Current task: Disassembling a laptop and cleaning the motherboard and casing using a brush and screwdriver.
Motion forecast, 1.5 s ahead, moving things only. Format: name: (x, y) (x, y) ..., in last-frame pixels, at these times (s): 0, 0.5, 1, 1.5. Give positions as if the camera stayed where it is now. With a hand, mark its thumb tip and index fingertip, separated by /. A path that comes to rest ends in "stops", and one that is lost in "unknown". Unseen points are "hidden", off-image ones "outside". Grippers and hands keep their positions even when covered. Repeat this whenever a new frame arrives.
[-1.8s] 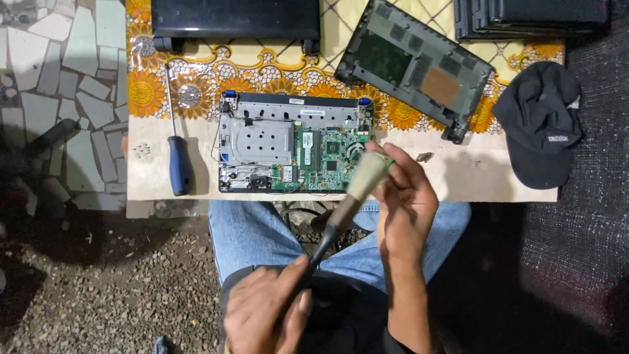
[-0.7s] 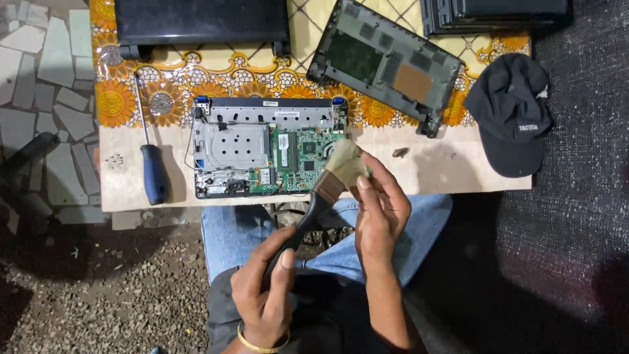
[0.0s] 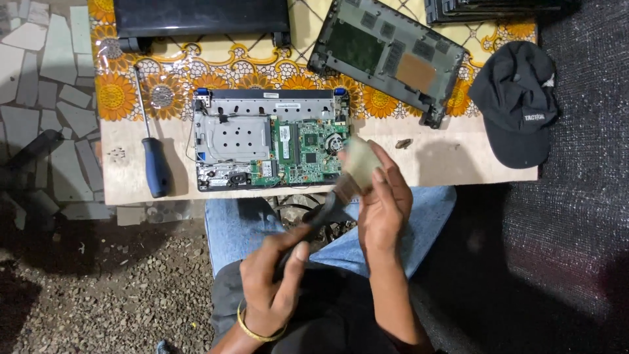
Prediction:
black-handled paintbrush with pale bristles: (328, 205) (325, 199) (329, 216) (314, 204)
small green circuit board: (367, 161) (372, 161) (374, 151) (371, 163)
left hand: (305, 249)/(305, 234) (305, 247)/(304, 231) (297, 266)/(300, 244) (283, 254)/(284, 223)
right hand: (374, 177)/(372, 144) (381, 176)/(377, 145) (394, 177)/(383, 146) (381, 175)/(375, 154)

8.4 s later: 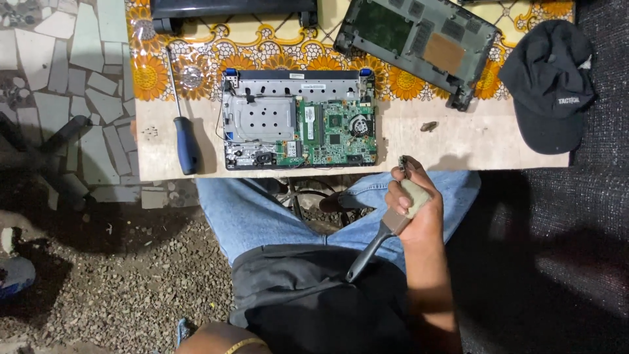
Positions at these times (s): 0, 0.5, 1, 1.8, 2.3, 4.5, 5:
black-handled paintbrush with pale bristles: (383, 232) (378, 224) (354, 219) (311, 209) (324, 207) (346, 219) (333, 205)
small green circuit board: (404, 164) (395, 154) (361, 145) (346, 140) (334, 144) (361, 161) (349, 149)
right hand: (413, 171)/(408, 160) (406, 160)/(398, 147) (372, 153)/(365, 135) (352, 162)/(349, 131) (353, 170)/(348, 136) (359, 163)/(357, 151) (355, 159)/(350, 142)

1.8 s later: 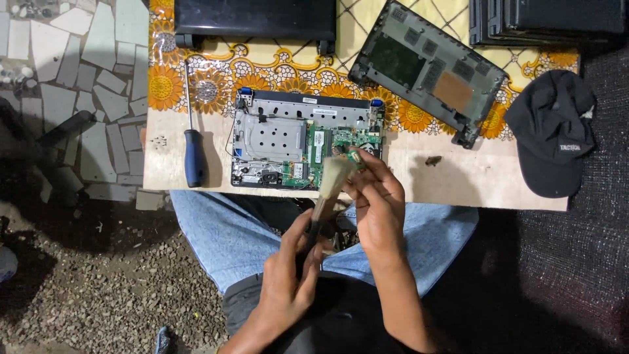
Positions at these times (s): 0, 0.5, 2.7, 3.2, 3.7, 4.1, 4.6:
black-handled paintbrush with pale bristles: (316, 224) (328, 223) (347, 236) (336, 221) (329, 211) (324, 206) (322, 224)
small green circuit board: (354, 159) (343, 162) (365, 180) (355, 168) (354, 170) (352, 171) hidden
left hand: (317, 251)/(309, 211) (321, 252)/(323, 209) outside (334, 251)/(331, 221) (321, 242)/(324, 205) (314, 250)/(310, 206) (310, 272)/(320, 233)
right hand: (359, 181)/(357, 151) (359, 190)/(357, 156) (363, 182)/(362, 170) (360, 178)/(356, 161) (373, 177)/(356, 158) (376, 171)/(352, 159) (356, 178)/(344, 161)

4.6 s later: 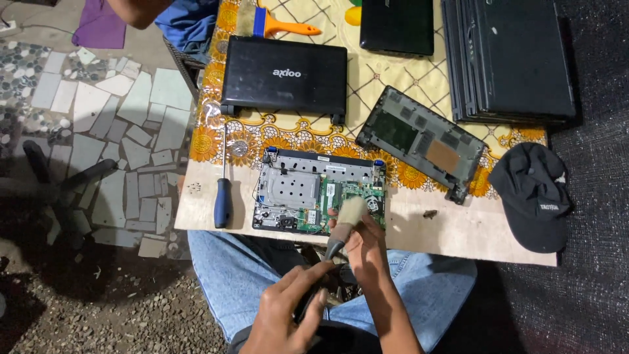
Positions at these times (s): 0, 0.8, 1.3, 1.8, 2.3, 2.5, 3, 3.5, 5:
black-handled paintbrush with pale bristles: (330, 254) (314, 246) (303, 236) (324, 252) (310, 252) (312, 257) (316, 257) (319, 257) (305, 254)
left hand: (319, 298)/(328, 263) (301, 258)/(306, 251) (295, 261)/(297, 249) (319, 279)/(321, 272) (307, 273)/(310, 267) (303, 279)/(308, 271) (309, 278)/(312, 269) (315, 281)/(315, 270) (294, 263)/(296, 261)
right hand: (357, 219)/(347, 204) (345, 219)/(334, 208) (349, 206)/(325, 196) (364, 204)/(336, 195) (368, 203)/(335, 191) (371, 204)/(336, 190) (370, 204)/(334, 190) (368, 203)/(336, 192) (376, 201)/(336, 184)

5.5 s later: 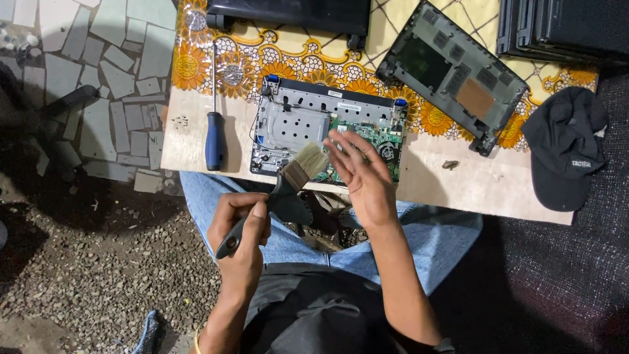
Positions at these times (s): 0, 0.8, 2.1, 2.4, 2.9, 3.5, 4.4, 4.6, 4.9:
black-handled paintbrush with pale bristles: (278, 194) (315, 199) (331, 201) (317, 200) (323, 200) (315, 204) (328, 219) (321, 206) (320, 220)
small green circuit board: (346, 157) (359, 149) hidden (365, 159) (365, 167) (362, 160) (358, 150) (357, 148) (357, 155)
left hand: (261, 208)/(262, 203) (301, 213)/(306, 213) (321, 234)/(320, 221) (306, 238)/(304, 223) (311, 226)/(311, 224) (304, 223)/(305, 221) (310, 224)/(312, 231) (303, 220)/(306, 227) (297, 224)/(302, 228)
right hand: (357, 158)/(345, 134) (404, 143)/(345, 125) (434, 157)/(347, 116) (409, 150)/(351, 130) (402, 149)/(347, 135) (398, 150)/(348, 138) (365, 162)/(354, 135) (362, 155)/(353, 135) (359, 161)/(355, 140)

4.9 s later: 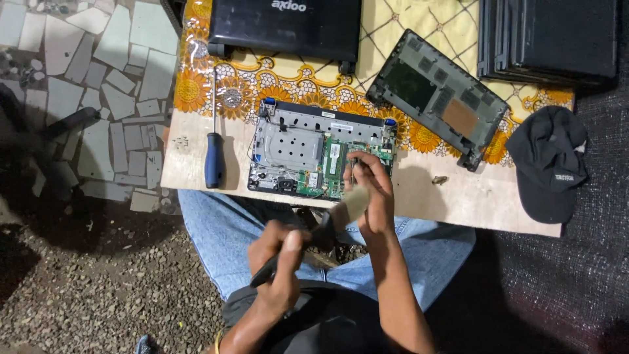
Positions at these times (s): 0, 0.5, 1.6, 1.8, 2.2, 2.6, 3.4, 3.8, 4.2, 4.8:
black-handled paintbrush with pale bristles: (318, 232) (307, 222) (308, 219) (300, 211) (312, 232) (305, 214) (293, 198) (314, 201) (323, 216) (320, 206)
small green circuit board: (353, 169) (350, 178) (354, 182) (348, 184) (352, 179) (351, 182) (342, 166) (351, 170) (358, 175) (356, 170)
left hand: (296, 236)/(301, 240) (278, 230)/(282, 235) (290, 235)/(287, 246) (285, 235)/(284, 243) (294, 236)/(294, 243) (289, 232)/(287, 234) (293, 229)/(282, 219) (311, 229)/(307, 221) (314, 241)/(314, 244) (315, 232)/(313, 227)
right hand: (355, 175)/(350, 156) (351, 182)/(345, 165) (350, 181)/(344, 164) (352, 180)/(344, 165) (353, 179)/(344, 163) (352, 178)/(344, 162) (342, 186)/(349, 150) (342, 187)/(353, 154) (347, 192)/(358, 153) (357, 182)/(358, 152)

